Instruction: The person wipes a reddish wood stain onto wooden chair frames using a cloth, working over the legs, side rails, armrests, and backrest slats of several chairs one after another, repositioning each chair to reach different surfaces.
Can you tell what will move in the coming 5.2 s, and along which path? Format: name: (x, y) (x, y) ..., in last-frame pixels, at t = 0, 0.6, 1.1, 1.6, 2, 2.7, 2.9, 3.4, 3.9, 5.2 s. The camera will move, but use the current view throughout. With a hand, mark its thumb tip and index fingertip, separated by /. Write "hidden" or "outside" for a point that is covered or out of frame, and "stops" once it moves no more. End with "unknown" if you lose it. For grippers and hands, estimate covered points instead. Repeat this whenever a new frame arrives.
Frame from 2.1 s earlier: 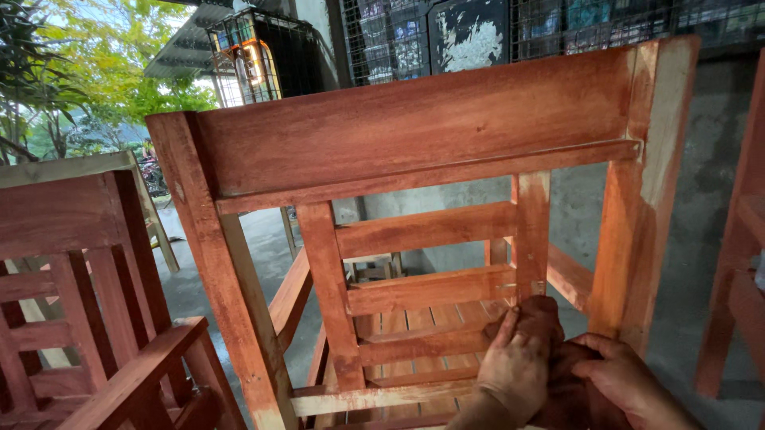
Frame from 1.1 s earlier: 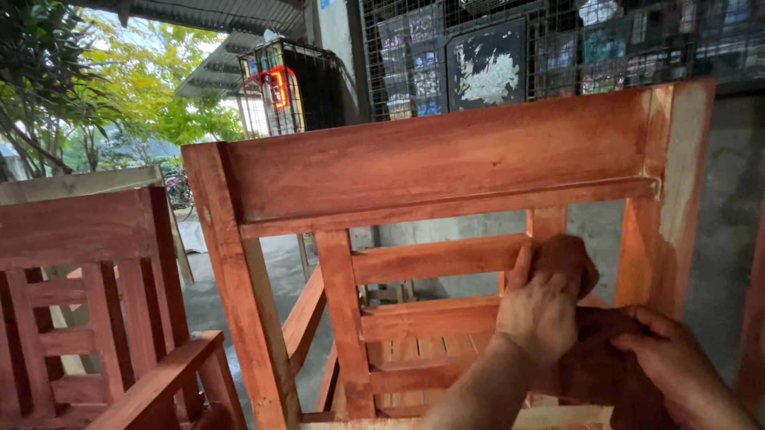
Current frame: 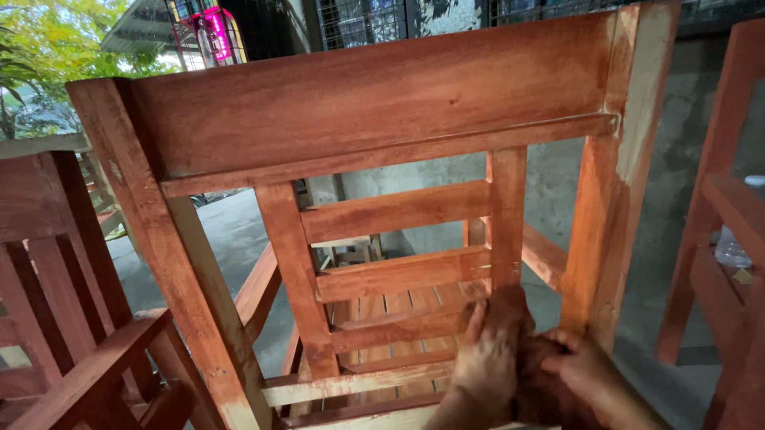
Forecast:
reddish-brown staining cloth: (534, 358) (560, 296) (543, 346) (537, 371) (546, 324) (541, 338) (541, 341) (542, 340) (523, 383) (542, 390)
left hand: (516, 355)/(513, 320) (531, 272)/(533, 231) (518, 330)/(515, 293) (522, 380)/(521, 345) (522, 306)/(520, 265) (525, 320)/(524, 282) (521, 345)/(517, 306) (523, 317)/(522, 277) (523, 394)/(518, 370) (568, 420)/(570, 369)
right hand: (541, 359)/(529, 339) (585, 290)/(580, 272) (560, 340)/(557, 322) (547, 363)/(546, 346) (562, 323)/(553, 304) (556, 334)/(546, 317) (555, 338)/(547, 320) (559, 345)/(554, 330) (521, 399)/(512, 373) (545, 401)/(543, 373)

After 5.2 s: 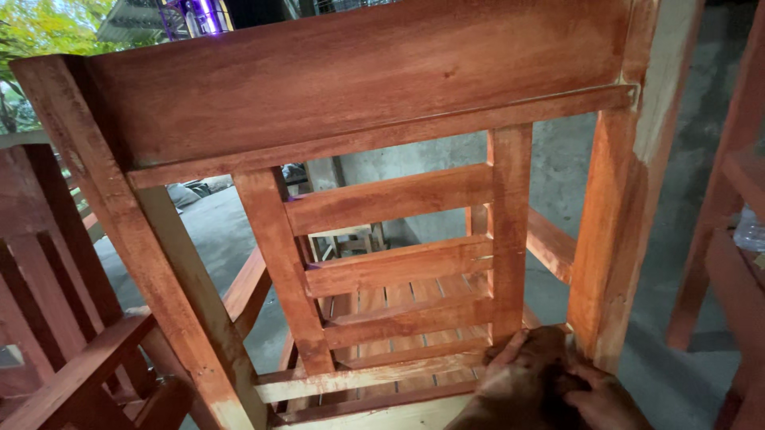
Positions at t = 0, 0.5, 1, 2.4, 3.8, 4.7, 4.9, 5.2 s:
reddish-brown staining cloth: (551, 375) (557, 379) (478, 383) (503, 369) (503, 317) (499, 298) (491, 281) (497, 283)
left hand: (577, 405)/(580, 354) (569, 393)/(581, 359) (477, 408)/(486, 375) (503, 366)/(506, 346) (502, 247)/(499, 235) (483, 315)/(478, 268) (481, 278)/(468, 241) (474, 278)/(468, 246)
right hand: (553, 385)/(552, 358) (554, 389)/(552, 369) (471, 390)/(468, 372) (504, 378)/(492, 354) (528, 340)/(520, 317) (529, 273)/(544, 256) (508, 259)/(550, 226) (520, 266)/(531, 239)

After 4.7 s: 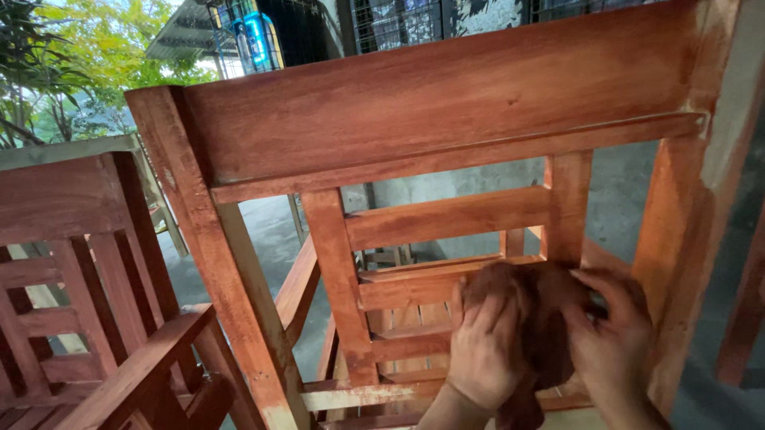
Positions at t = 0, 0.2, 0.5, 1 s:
reddish-brown staining cloth: (538, 322) (528, 305) (535, 307) (540, 317)
left hand: (521, 340)/(516, 291) (519, 301)/(506, 263) (512, 301)/(506, 268) (504, 302)/(505, 269)
right hand: (569, 299)/(585, 282) (546, 282)/(592, 251) (558, 291)/(570, 263) (589, 301)/(594, 295)

